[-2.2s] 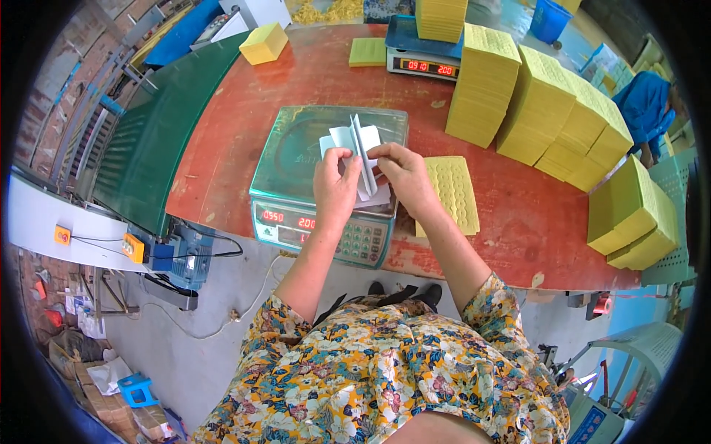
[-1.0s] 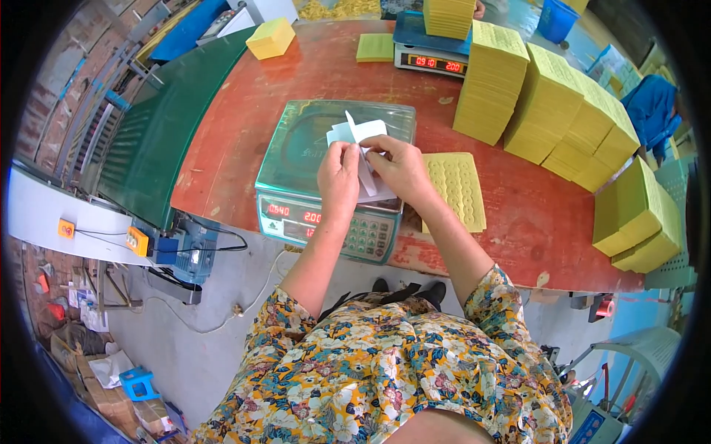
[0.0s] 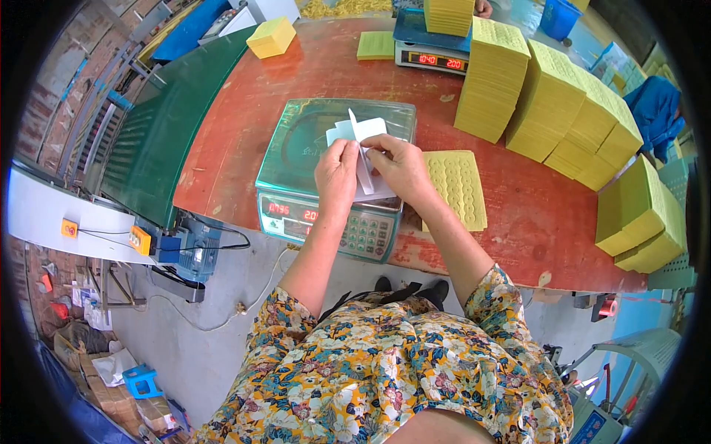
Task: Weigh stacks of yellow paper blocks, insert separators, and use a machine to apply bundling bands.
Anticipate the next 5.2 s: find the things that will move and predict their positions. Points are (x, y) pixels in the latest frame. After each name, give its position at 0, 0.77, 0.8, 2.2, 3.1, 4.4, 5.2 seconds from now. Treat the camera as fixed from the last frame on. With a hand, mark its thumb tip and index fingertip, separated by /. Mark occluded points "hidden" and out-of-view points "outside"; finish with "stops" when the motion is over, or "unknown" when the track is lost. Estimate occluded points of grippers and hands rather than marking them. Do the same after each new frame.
white separator sheet: hidden hidden hidden (347, 138) (598, 231) (653, 177) (644, 183)
white separator sheet: (361, 152) (367, 151) (367, 151) (368, 150) (569, 245) (570, 240) (587, 251)
left hand: (355, 143)/(356, 149) (364, 146)/(358, 151) (364, 146)/(358, 152) (346, 158)/(334, 135) (580, 221)/(584, 214) (653, 155)/(653, 152) (644, 159)/(640, 148)
right hand: (372, 152)/(367, 144) (374, 148)/(371, 150) (374, 148)/(371, 150) (369, 154)/(383, 157) (570, 260)/(577, 256) (574, 252)/(575, 247) (593, 266)/(595, 259)

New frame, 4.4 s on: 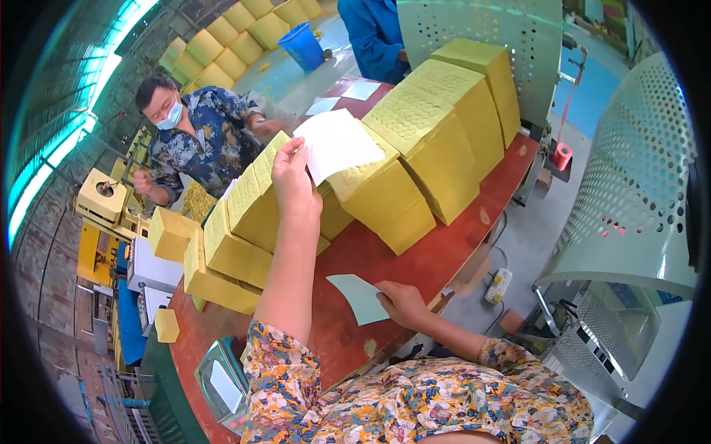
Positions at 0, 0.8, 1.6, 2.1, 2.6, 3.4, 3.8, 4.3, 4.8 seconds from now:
stack of yellow paper: (375, 191) (375, 191) (377, 264) (370, 338) (514, 398) (561, 400) stops
white separator sheet: (338, 144) (353, 154) (354, 257) (328, 347) (467, 424) hidden hidden hidden hidden
white separator sheet: (361, 297) (379, 288) (425, 311) (423, 348) (550, 423) (593, 411) (583, 425) (589, 423) (579, 439)
left hand: (303, 146)/(303, 141) (314, 155)/(306, 152) (359, 217)/(359, 196) (335, 315)/(344, 279) (499, 397)/(516, 361) (556, 384)/(563, 364) (557, 396)/(562, 377) (556, 395)/(558, 380) (548, 393)/(552, 384)
right hand: (379, 296)/(377, 290) (407, 280)/(403, 273) (447, 309)/(439, 298) (435, 355)/(429, 341) (557, 433)/(561, 418) (592, 416)/(590, 407) (587, 415)/(592, 403) (600, 417)/(596, 408) (594, 420)/(593, 408)

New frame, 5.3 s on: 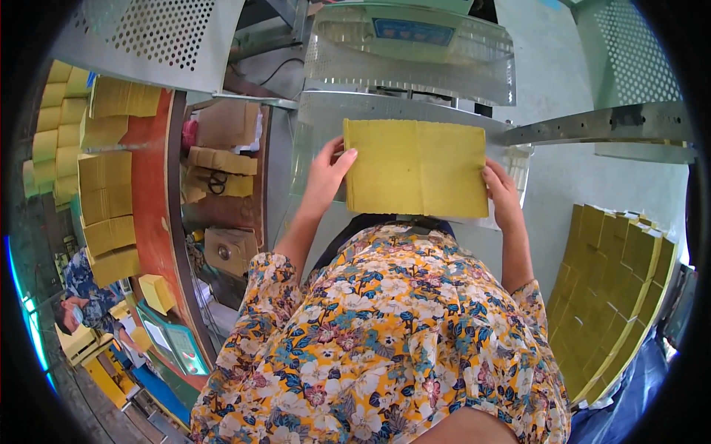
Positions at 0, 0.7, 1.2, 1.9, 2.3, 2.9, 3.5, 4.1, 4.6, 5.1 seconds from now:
stack of yellow paper: (416, 168) (419, 165) (420, 162) (438, 126) (438, 113) (450, 115) (464, 114) (444, 133) (431, 148) (431, 148)
left hand: (350, 150)/(349, 139) (354, 151)/(347, 163) (350, 161)/(358, 153) (365, 144)/(372, 119) (359, 120)/(371, 105) (384, 121)/(385, 102) (399, 112)/(402, 97) (377, 99)/(391, 103) (363, 113)/(374, 124) (354, 121)/(371, 121)
right hand: (484, 169)/(476, 160) (489, 168)/(480, 159) (491, 167)/(481, 160) (500, 151)/(492, 138) (504, 139)/(502, 123) (508, 141)/(505, 124) (519, 142)/(511, 128) (518, 137)/(501, 137) (503, 157)/(489, 153) (499, 158)/(490, 148)

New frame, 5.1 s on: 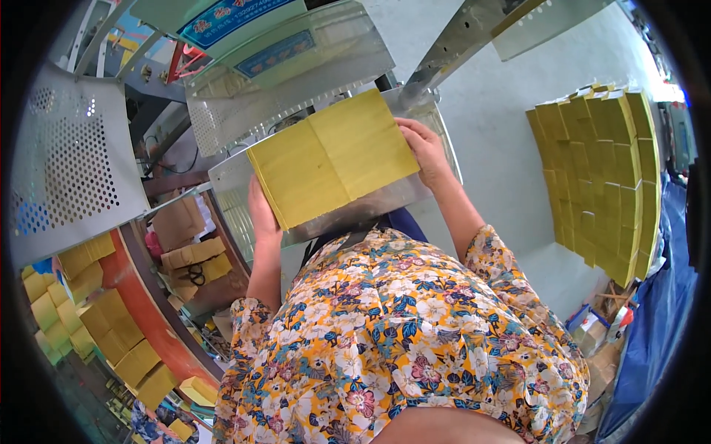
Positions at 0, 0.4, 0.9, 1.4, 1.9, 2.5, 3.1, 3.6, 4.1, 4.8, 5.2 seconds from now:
stack of yellow paper: (332, 159) (312, 162) (281, 175) (309, 167) (337, 158) (335, 157) (331, 138) (328, 111) (331, 100) (312, 106) (312, 107)
left hand: (256, 176)/(272, 165) (241, 181)/(259, 164) (221, 194)/(236, 177) (242, 186)/(258, 170) (264, 174)/(280, 160) (256, 176)/(278, 159) (261, 153)/(282, 138) (253, 129)/(276, 115) (268, 120)/(286, 106) (258, 129)/(271, 115) (257, 123)/(274, 112)
right hand: (401, 129)/(390, 124) (377, 138)/(366, 124) (343, 155)/(338, 138) (376, 141)/(362, 130) (407, 131)/(392, 121) (408, 136)/(401, 119) (401, 114)/(386, 102) (398, 84)/(379, 75) (402, 69)/(383, 61) (379, 77)/(362, 67) (377, 81)/(361, 72)

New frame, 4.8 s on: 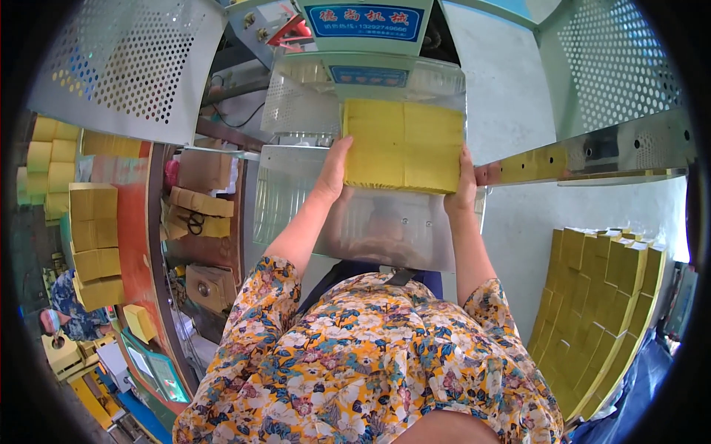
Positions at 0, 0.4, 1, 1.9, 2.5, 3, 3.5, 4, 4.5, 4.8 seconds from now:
stack of yellow paper: (402, 145) (401, 146) (420, 140) (349, 203) (375, 200) (389, 202) (393, 205) (390, 212) (397, 182) (414, 184)
left hand: (350, 138)/(363, 133) (353, 133)/(367, 131) (380, 125)/(392, 127) (304, 211)/(311, 214) (316, 208)/(319, 205) (332, 204)/(331, 203) (334, 205)/(333, 204) (331, 185)/(346, 193) (321, 185)/(338, 172) (347, 161)/(348, 144)
right hand: (466, 151)/(454, 135) (462, 153)/(451, 138) (476, 148)/(458, 139) (410, 193)/(400, 185) (435, 190)/(432, 185) (445, 193)/(443, 188) (448, 202)/(447, 197) (450, 204)/(443, 202) (457, 191)/(452, 176) (481, 177)/(481, 156)

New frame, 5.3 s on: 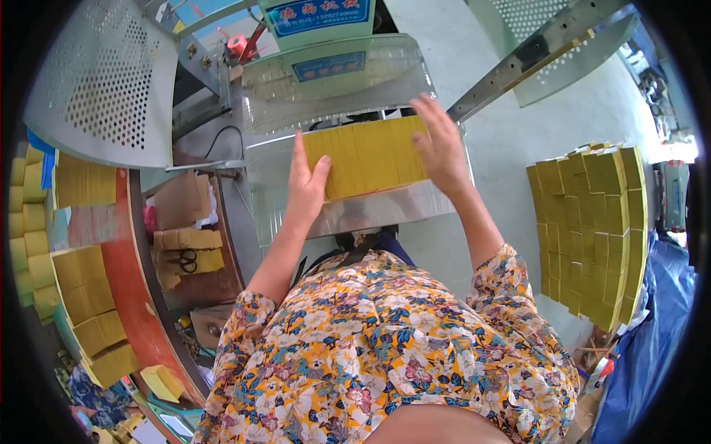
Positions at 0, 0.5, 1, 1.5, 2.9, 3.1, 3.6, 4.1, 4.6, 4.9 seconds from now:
stack of yellow paper: (367, 157) (353, 156) (369, 156) (379, 159) (384, 188) (423, 216) (530, 281) (574, 283) (612, 255) (619, 212)
white separator sheet: hidden hidden hidden hidden (304, 155) (372, 159) (540, 226) (592, 245) (623, 223) hidden
left hand: (321, 160)/(295, 136) (317, 148)/(292, 135) (342, 152)/(305, 140) (412, 156)/(395, 118) (332, 162)/(340, 166) (387, 181)/(392, 184) (539, 247)/(530, 244) (595, 253)/(585, 255) (627, 228)/(616, 226) (624, 181)/(617, 185)
right hand: (416, 134)/(419, 104) (414, 137)/(412, 123) (413, 133)/(409, 117) (427, 125)/(413, 119) (435, 173)/(427, 179) (464, 221)/(450, 221) (543, 306)/(534, 296) (571, 307)/(566, 298) (610, 278)/(605, 270) (627, 232)/(619, 225)

